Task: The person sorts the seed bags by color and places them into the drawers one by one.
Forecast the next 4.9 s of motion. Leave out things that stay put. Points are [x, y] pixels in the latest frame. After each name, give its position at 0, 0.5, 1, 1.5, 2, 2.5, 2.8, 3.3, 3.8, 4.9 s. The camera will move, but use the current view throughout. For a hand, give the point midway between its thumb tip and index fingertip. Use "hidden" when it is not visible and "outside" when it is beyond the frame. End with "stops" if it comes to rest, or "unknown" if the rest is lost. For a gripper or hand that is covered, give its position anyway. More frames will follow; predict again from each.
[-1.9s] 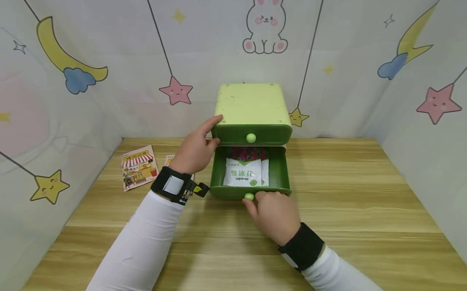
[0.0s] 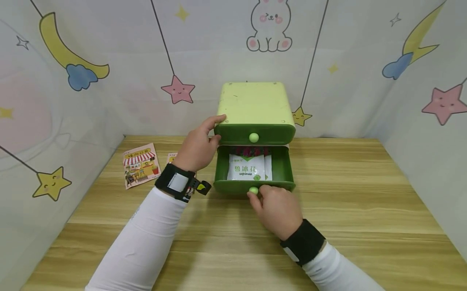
green middle drawer with round knob: [254, 177] [255, 176] [255, 173] [255, 170] [255, 165] [254, 161] [254, 160] [254, 156] [254, 155] [254, 152]
right hand: [252, 198] [253, 196] [253, 193] [253, 187] [252, 181] [252, 175] [252, 171] [252, 167] [251, 165] [251, 163]

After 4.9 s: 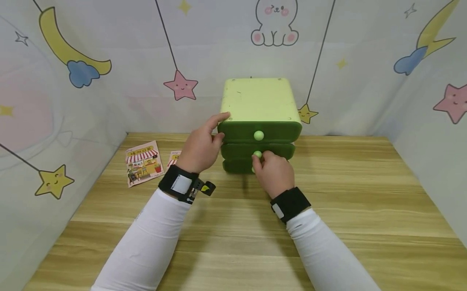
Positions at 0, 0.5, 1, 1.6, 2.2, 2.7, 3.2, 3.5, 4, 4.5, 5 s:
left hand: [224, 124] [220, 132] [228, 138] stops
right hand: [255, 162] [257, 166] [257, 174] [253, 175] [252, 174] [252, 174] [252, 175] [253, 176] [252, 178] [251, 179] [252, 182]

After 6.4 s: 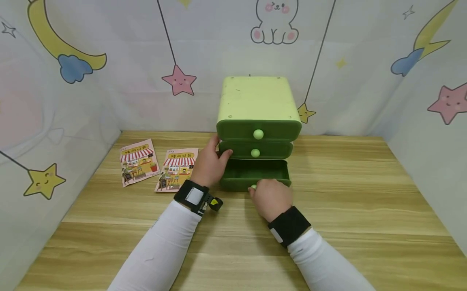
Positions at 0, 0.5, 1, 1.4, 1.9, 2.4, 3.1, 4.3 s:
left hand: [225, 141] [224, 141] [224, 141] [224, 141] [223, 141] [222, 140] [218, 141] [181, 164]
right hand: [251, 193] [251, 198] [251, 202] [252, 205] [252, 208] [251, 211] [260, 206] [307, 171]

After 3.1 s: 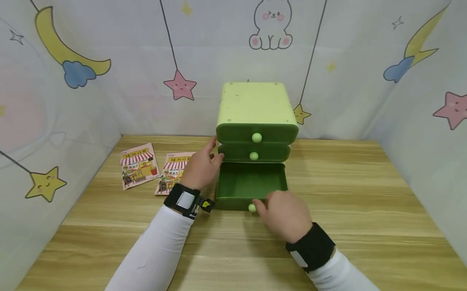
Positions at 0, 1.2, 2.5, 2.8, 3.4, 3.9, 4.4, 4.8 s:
pink seed bag with striped awning picture: [175, 172] [181, 170] [181, 171] [180, 171] [185, 173] [188, 172] [186, 173] [183, 167]
left hand: [218, 144] [181, 167] [178, 183] [176, 179] [173, 172] stops
right hand: [258, 207] [304, 173] unknown

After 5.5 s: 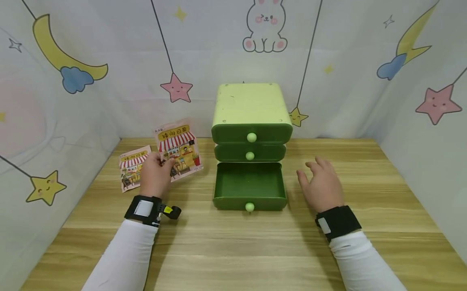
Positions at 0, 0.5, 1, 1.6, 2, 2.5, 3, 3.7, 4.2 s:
pink seed bag with striped awning picture: [179, 150] [169, 137] [195, 144] [233, 156] [244, 163] [246, 165] [254, 161] [255, 171] [256, 185]
left hand: [166, 161] [162, 149] [186, 156] [215, 167] [226, 172] [230, 172] [221, 162] [205, 158] [200, 158]
right hand: [297, 168] [295, 163] [288, 162] [263, 165] [254, 169] [255, 173] [262, 169] [268, 168] [266, 175]

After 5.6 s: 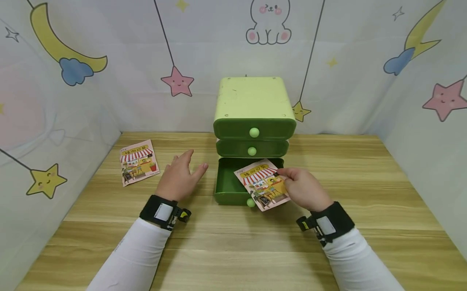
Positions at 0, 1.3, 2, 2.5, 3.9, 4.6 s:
pink seed bag with striped awning picture: [263, 184] [261, 176] [262, 176] [259, 176] [260, 176] [254, 176]
right hand: [276, 174] [269, 171] [269, 171] [266, 173] [268, 174] [273, 169]

